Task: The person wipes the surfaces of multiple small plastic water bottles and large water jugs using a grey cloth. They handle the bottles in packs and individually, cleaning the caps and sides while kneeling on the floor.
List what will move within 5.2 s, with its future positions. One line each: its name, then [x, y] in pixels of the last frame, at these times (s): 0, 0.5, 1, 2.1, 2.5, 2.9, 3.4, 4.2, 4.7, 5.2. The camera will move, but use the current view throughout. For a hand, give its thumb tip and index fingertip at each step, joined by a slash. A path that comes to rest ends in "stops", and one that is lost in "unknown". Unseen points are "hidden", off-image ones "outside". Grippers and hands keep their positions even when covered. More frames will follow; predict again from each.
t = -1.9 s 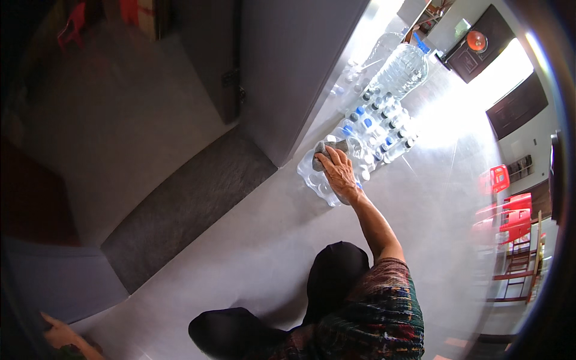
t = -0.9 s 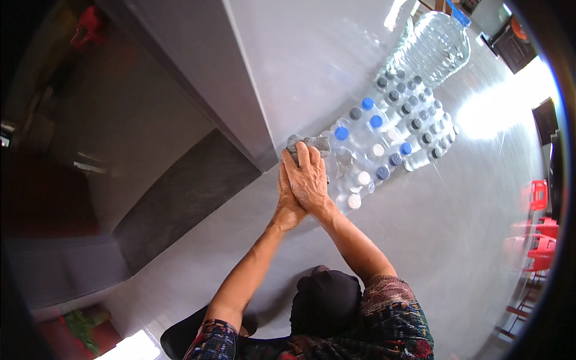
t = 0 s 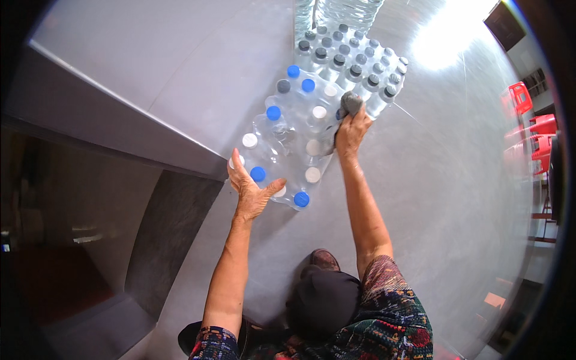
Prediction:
grey cloth: [346, 112] [319, 166] [318, 171] [246, 160] [274, 182] [307, 186] [279, 110] [349, 135] [373, 217] [355, 151]
bottle pack with blue and white caps: [293, 137] [293, 137] [293, 137] [293, 137] [293, 137] [293, 137] [293, 137] [292, 148] [317, 181] [320, 175]
left hand: [286, 183]/[232, 151] [275, 183]/[225, 153] [274, 183]/[224, 154] [207, 174]/[227, 160] [226, 170]/[227, 161] [260, 172]/[227, 160] [268, 174]/[227, 160] [270, 175]/[236, 153] [277, 192]/[258, 148] [316, 216]/[307, 171]
right hand: [347, 117]/[358, 100] [323, 163]/[326, 153] [313, 166]/[316, 157] [238, 169]/[227, 150] [273, 204]/[260, 193] [305, 188]/[295, 178] [277, 96]/[267, 87] [353, 129]/[353, 127] [372, 197]/[379, 196] [356, 128]/[356, 118]

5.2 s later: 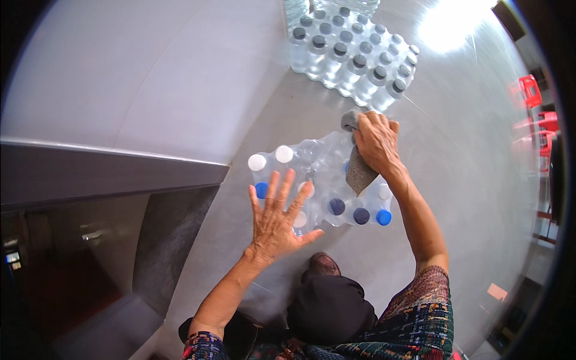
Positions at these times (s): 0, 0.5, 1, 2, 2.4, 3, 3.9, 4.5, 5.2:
grey cloth: [359, 155] [280, 164] [347, 122] [349, 161] [372, 199] [391, 190] [338, 224] [257, 200] [261, 175]
left hand: [315, 227]/[305, 180] [321, 228]/[312, 190] [320, 226]/[314, 187] [319, 221]/[312, 182] [313, 220]/[307, 182] [311, 219]/[306, 181] [268, 204]/[254, 183] [234, 211]/[250, 207] [225, 218]/[230, 215]
right hand: [361, 129]/[362, 118] [256, 154]/[262, 152] [353, 125]/[360, 121] [355, 158]/[344, 138] [382, 194]/[383, 170] [368, 178]/[365, 175] [327, 229]/[325, 223] [266, 194]/[250, 179] [268, 195]/[267, 191]

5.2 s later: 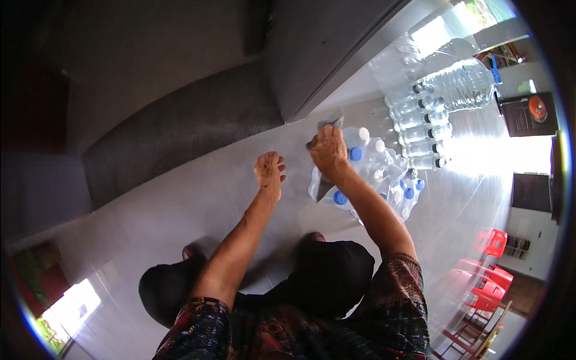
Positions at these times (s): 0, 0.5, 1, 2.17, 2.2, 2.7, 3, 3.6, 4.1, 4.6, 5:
grey cloth: [328, 144] [367, 109] [400, 49] [396, 70] [394, 72] hidden [473, 34] [380, 90] [402, 67] [367, 104] [345, 103]
left hand: [279, 152]/[277, 153] [273, 117]/[268, 116] [410, 12]/outside outside outside outside outside unknown
right hand: [322, 162]/[320, 159] [363, 125]/[376, 105] [394, 53]/[424, 48] [416, 61]/[414, 66] [414, 63]/[411, 67] unknown

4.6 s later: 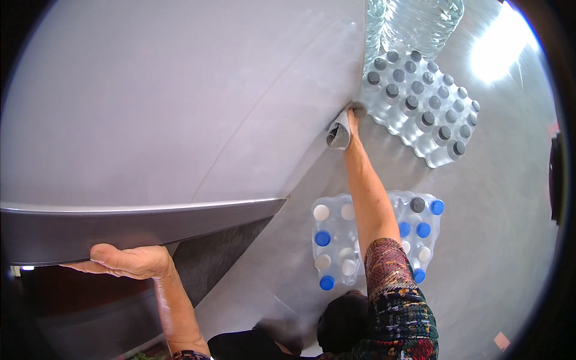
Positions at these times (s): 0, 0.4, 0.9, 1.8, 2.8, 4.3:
grey cloth: [343, 126] [318, 148] [292, 167] [174, 246] [125, 146] [57, 244]
left hand: [93, 251]/[56, 250] [98, 241]/[61, 247] [123, 249]/[101, 211] [125, 231]/[130, 222] [107, 256]/[108, 248] [105, 245]/[109, 233]
right hand: [344, 100]/[341, 100] [303, 163]/[311, 151] [290, 150]/[288, 148] [192, 248]/[154, 240] [137, 157]/[120, 148] unknown

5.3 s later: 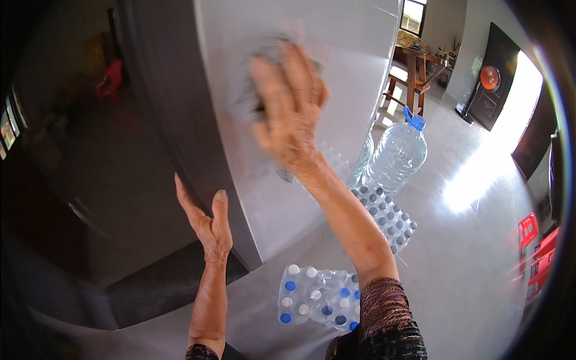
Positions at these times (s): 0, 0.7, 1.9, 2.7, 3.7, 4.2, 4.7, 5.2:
grey cloth: [270, 85] [367, 122] [314, 202] [377, 226] [357, 335] [365, 303] [359, 266] [353, 268]
bottle pack with blue and white caps: [322, 296] [322, 296] [322, 296] [322, 296] [321, 299] [319, 285] [313, 257] [311, 255]
left hand: [220, 191]/[181, 176] [195, 190]/[162, 184] [194, 188]/[160, 181] [230, 239]/[205, 224] [283, 283]/[293, 289] [284, 281]/[293, 283] [279, 264]/[289, 267] [282, 262]/[295, 266]
right hand: [256, 112]/[264, 64] [361, 110]/[385, 104] [317, 196]/[326, 194] [372, 220]/[366, 219] [355, 314]/[344, 314] [357, 293]/[352, 290] [353, 249]/[347, 255] [358, 251]/[351, 254]

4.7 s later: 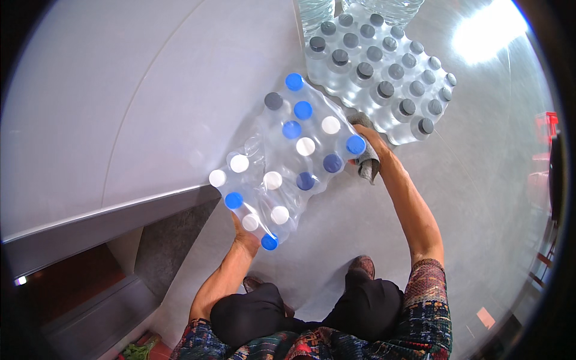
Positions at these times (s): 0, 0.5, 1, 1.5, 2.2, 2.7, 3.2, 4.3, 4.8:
grey cloth: [365, 151] [357, 154] [308, 193] [338, 208] [419, 60] [404, 77] [353, 19] [315, 37] [364, 86]
left hand: [239, 189]/[257, 183] [240, 186]/[265, 181] [233, 195]/[236, 180] [286, 214]/[272, 188] [401, 125]/[399, 83] [407, 129]/[381, 92] [413, 135]/[392, 86] [356, 157]/[354, 130] [349, 159]/[350, 131]
right hand: [349, 126]/[344, 134] [358, 127]/[349, 130] [314, 178]/[310, 176] [335, 210]/[338, 191] [416, 60]/[418, 40] [409, 99]/[398, 80] [340, 18]/[333, 6] [317, 56]/[305, 49] [372, 113]/[361, 103]

